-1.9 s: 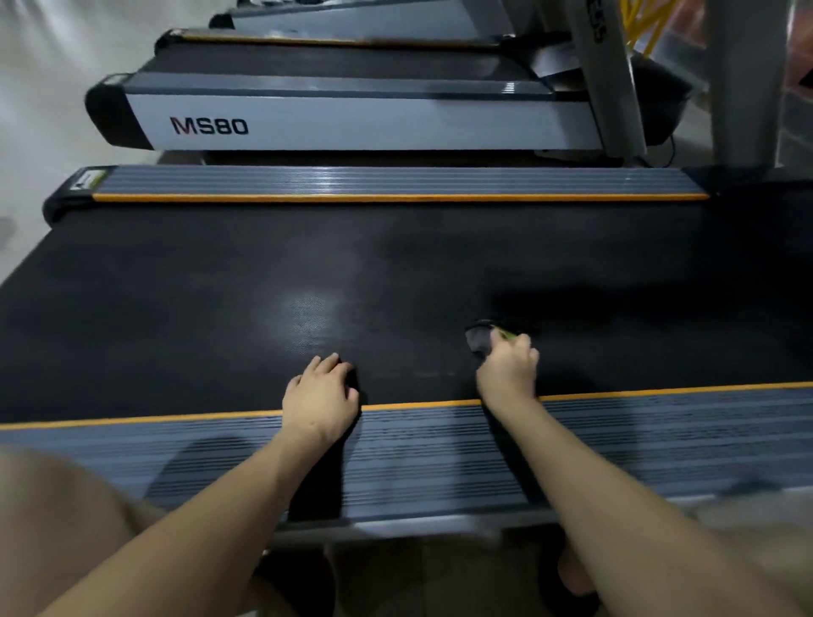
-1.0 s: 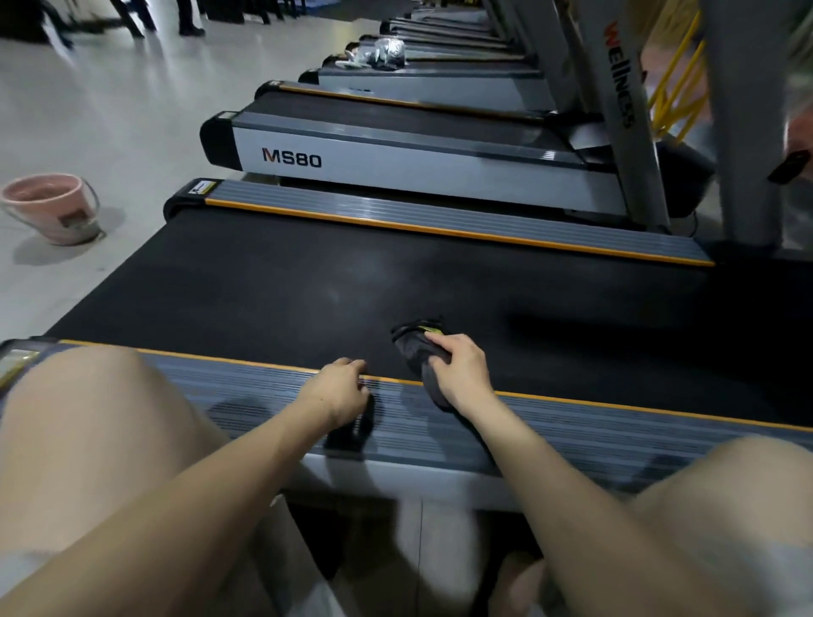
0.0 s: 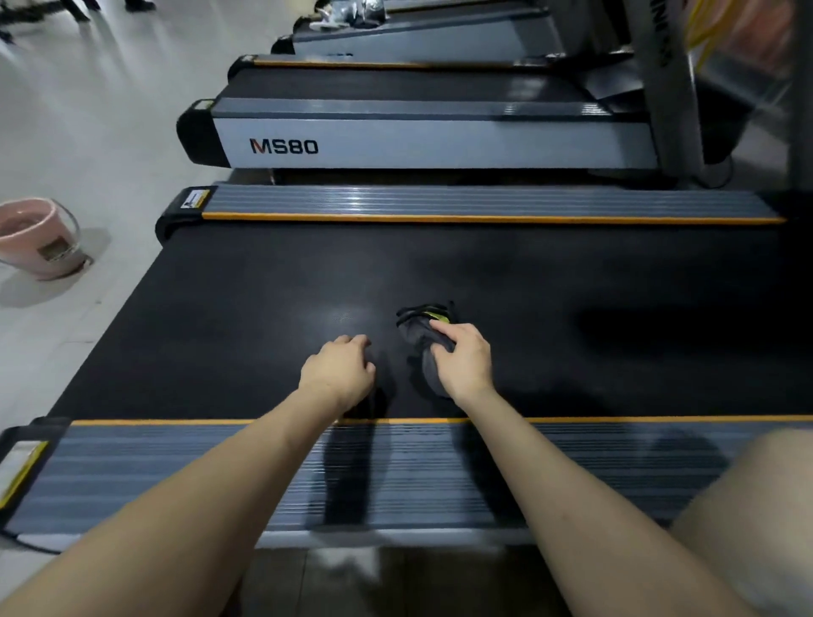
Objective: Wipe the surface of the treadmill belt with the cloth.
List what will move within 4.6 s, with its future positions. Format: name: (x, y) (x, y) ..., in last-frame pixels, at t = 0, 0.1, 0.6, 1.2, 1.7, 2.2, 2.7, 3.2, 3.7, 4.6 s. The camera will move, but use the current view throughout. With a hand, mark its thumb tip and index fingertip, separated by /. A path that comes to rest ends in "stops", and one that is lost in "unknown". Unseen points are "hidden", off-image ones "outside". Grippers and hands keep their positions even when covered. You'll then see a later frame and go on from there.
dark gray cloth with green patch: (428, 336) (429, 338) (444, 321) (456, 252) (370, 236) (408, 230) (463, 231) (417, 232) (336, 238) (408, 262)
left hand: (366, 360)/(366, 340) (361, 365)/(362, 345) (367, 350)/(368, 332) (368, 282)/(368, 268) (353, 276)/(345, 266) (355, 277)/(346, 261) (354, 276)/(346, 261) (343, 276)/(337, 264) (340, 274)/(337, 265) (342, 281)/(343, 275)
right hand: (440, 343)/(435, 321) (442, 346)/(436, 323) (454, 335)/(452, 313) (459, 254)/(460, 244) (368, 242)/(363, 238) (407, 239)/(401, 232) (468, 235)/(463, 228) (425, 240)/(417, 230) (344, 251)/(336, 248) (422, 265)/(412, 260)

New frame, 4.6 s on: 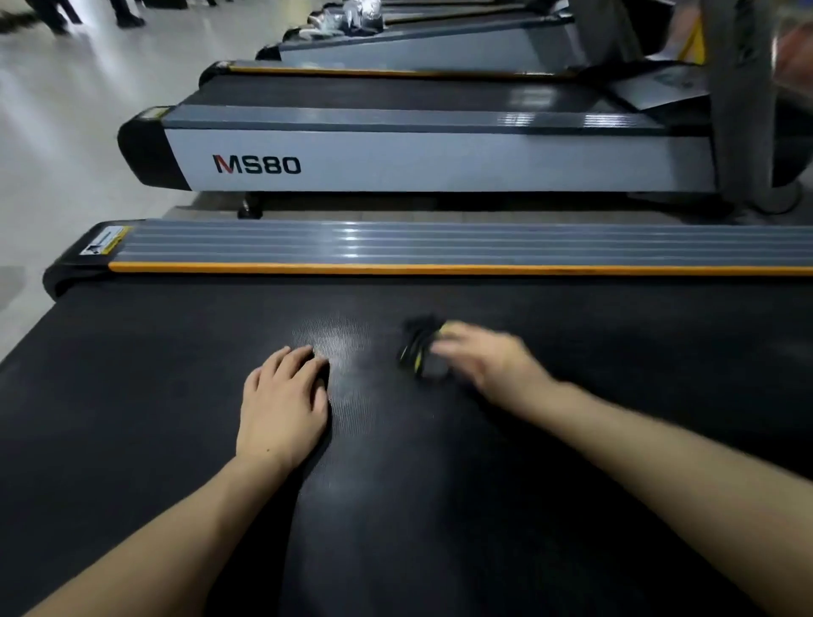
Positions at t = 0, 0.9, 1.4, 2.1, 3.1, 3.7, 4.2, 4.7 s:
dark gray cloth with green patch: (428, 350) (424, 430) (390, 390) (332, 401) (313, 377) (307, 467) (316, 443) (409, 394)
left hand: (319, 384)/(323, 366) (319, 430)/(317, 403) (266, 438)/(272, 405) (262, 435)/(260, 400) (258, 434)/(254, 402) (251, 450)/(263, 418) (221, 565)/(236, 516) (302, 569)/(306, 520)
right hand: (452, 355)/(436, 346) (452, 444)/(432, 434) (413, 408)/(393, 397) (353, 402)/(338, 391) (331, 384)/(316, 370) (328, 477)/(312, 458) (333, 458)/(318, 441) (428, 408)/(414, 392)

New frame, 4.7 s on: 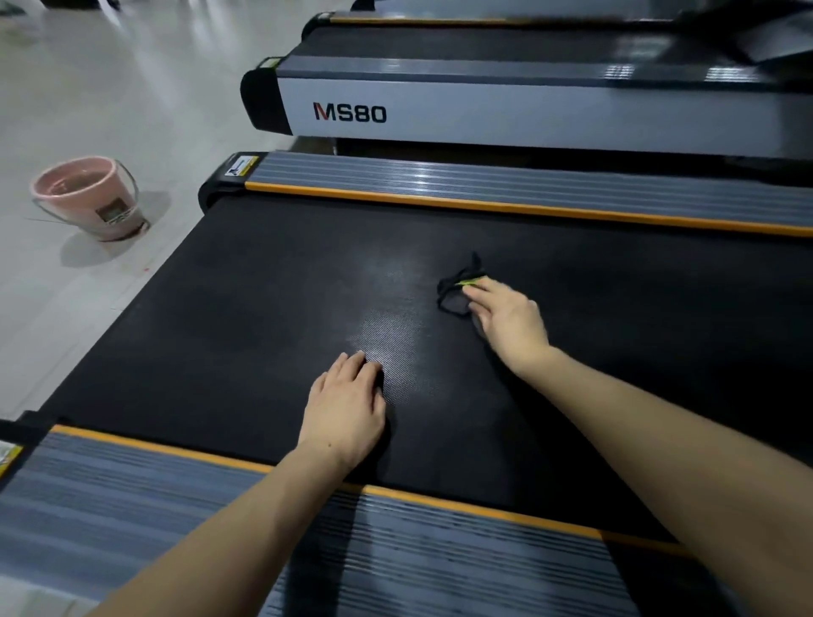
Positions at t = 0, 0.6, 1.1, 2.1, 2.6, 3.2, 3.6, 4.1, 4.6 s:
dark gray cloth with green patch: (461, 291) (505, 310) (557, 293) (538, 394) (571, 486) (432, 456) (548, 472) (393, 432) (328, 410)
left hand: (375, 385)/(378, 362) (420, 404)/(420, 381) (422, 420)/(420, 398) (428, 422)/(429, 405) (429, 425)/(433, 412) (357, 460)/(366, 436) (330, 468)/(333, 446) (323, 465)/(317, 447) (267, 461)/(266, 445)
right hand: (474, 303)/(465, 291) (515, 320)/(511, 311) (568, 297)/(569, 291) (558, 400)/(551, 381) (588, 515)/(566, 484) (430, 466)/(423, 446) (556, 483)/(544, 461) (394, 431)/(391, 411) (325, 411)/(319, 391)

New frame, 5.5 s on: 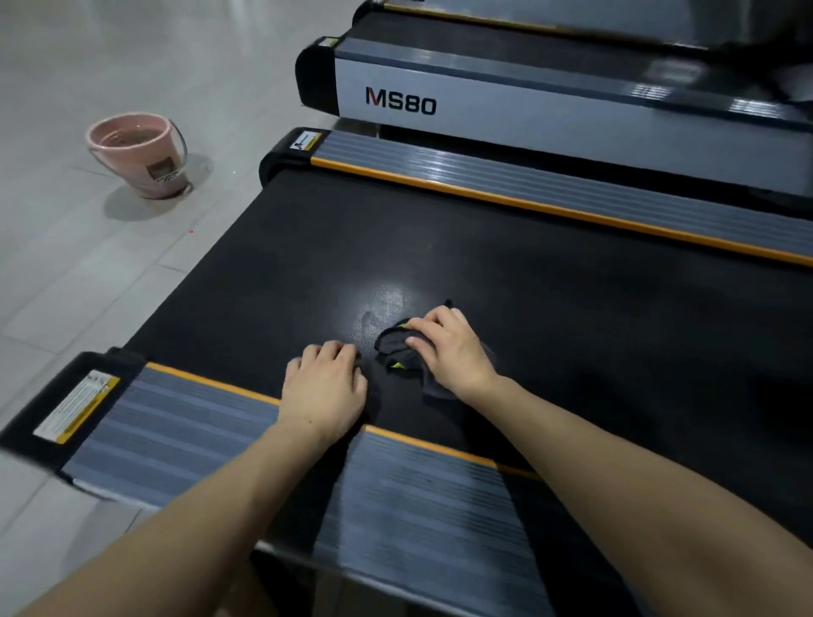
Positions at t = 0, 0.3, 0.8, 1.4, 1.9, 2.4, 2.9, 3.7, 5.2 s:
dark gray cloth with green patch: (414, 350) (412, 274) (422, 211) (415, 214) (380, 252) (360, 238) (368, 209) (345, 247) (404, 237)
left hand: (352, 371)/(350, 360) (348, 293)/(349, 283) (345, 253)/(351, 237) (345, 245)/(353, 229) (335, 252)/(341, 234) (316, 254)/(316, 233) (316, 255)/(315, 237) (312, 257)/(312, 240) (309, 287)/(319, 274)
right hand: (412, 337)/(411, 324) (414, 263)/(417, 255) (423, 204)/(429, 193) (421, 209)/(419, 202) (384, 253)/(380, 242) (359, 249)/(359, 229) (365, 207)/(369, 199) (351, 259)/(346, 244) (405, 244)/(407, 231)

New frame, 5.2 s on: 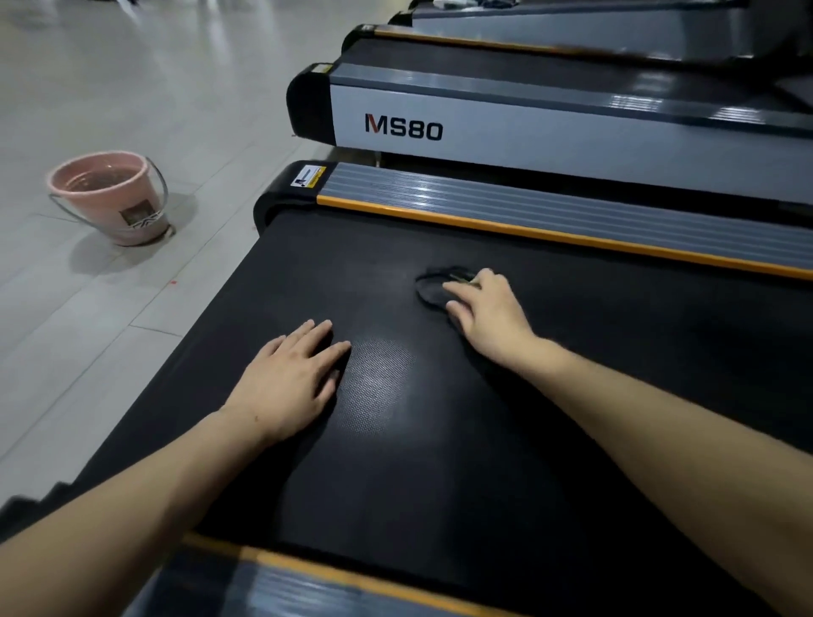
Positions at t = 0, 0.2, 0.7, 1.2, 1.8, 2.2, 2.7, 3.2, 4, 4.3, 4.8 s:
dark gray cloth with green patch: (446, 290) (416, 425) (401, 433) (364, 404) (324, 412) (369, 285) (387, 304) (435, 336) (417, 479) (408, 517) (403, 527)
left hand: (334, 370)/(343, 345) (330, 399)/(331, 364) (290, 439)/(294, 390) (291, 437)/(278, 368) (291, 437)/(276, 368) (290, 436)/(277, 369) (290, 436)/(276, 368) (279, 486)/(278, 434) (266, 486)/(285, 451) (265, 481)/(281, 449) (205, 507)/(216, 479)
right hand: (449, 299)/(447, 282) (430, 461)/(413, 427) (405, 471)/(391, 436) (372, 422)/(363, 394) (324, 440)/(314, 410) (359, 295)/(360, 280) (380, 319)/(382, 302) (425, 344)/(423, 322) (436, 499)/(415, 472) (414, 539)/(390, 520) (419, 557)/(391, 541)

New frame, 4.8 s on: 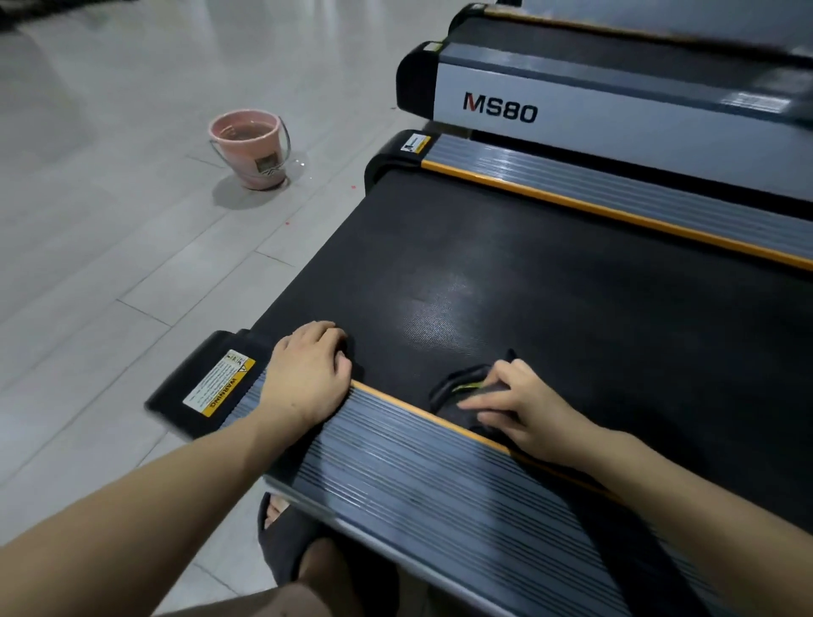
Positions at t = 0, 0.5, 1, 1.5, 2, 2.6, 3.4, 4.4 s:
dark gray cloth with green patch: (469, 394) (391, 356) (392, 350) (434, 221) (435, 201) (423, 190) (367, 204) (419, 195)
left hand: (339, 354)/(341, 344) (342, 354)/(341, 337) (342, 353)/(342, 337) (345, 285)/(348, 285) (354, 251)/(359, 239) (354, 265)/(350, 242) stops
right hand: (478, 415)/(459, 402) (402, 368)/(388, 358) (399, 359)/(388, 350) (434, 220)/(428, 218) (434, 207)/(431, 198) (422, 193)/(419, 186) (373, 210)/(367, 202) (420, 201)/(418, 192)

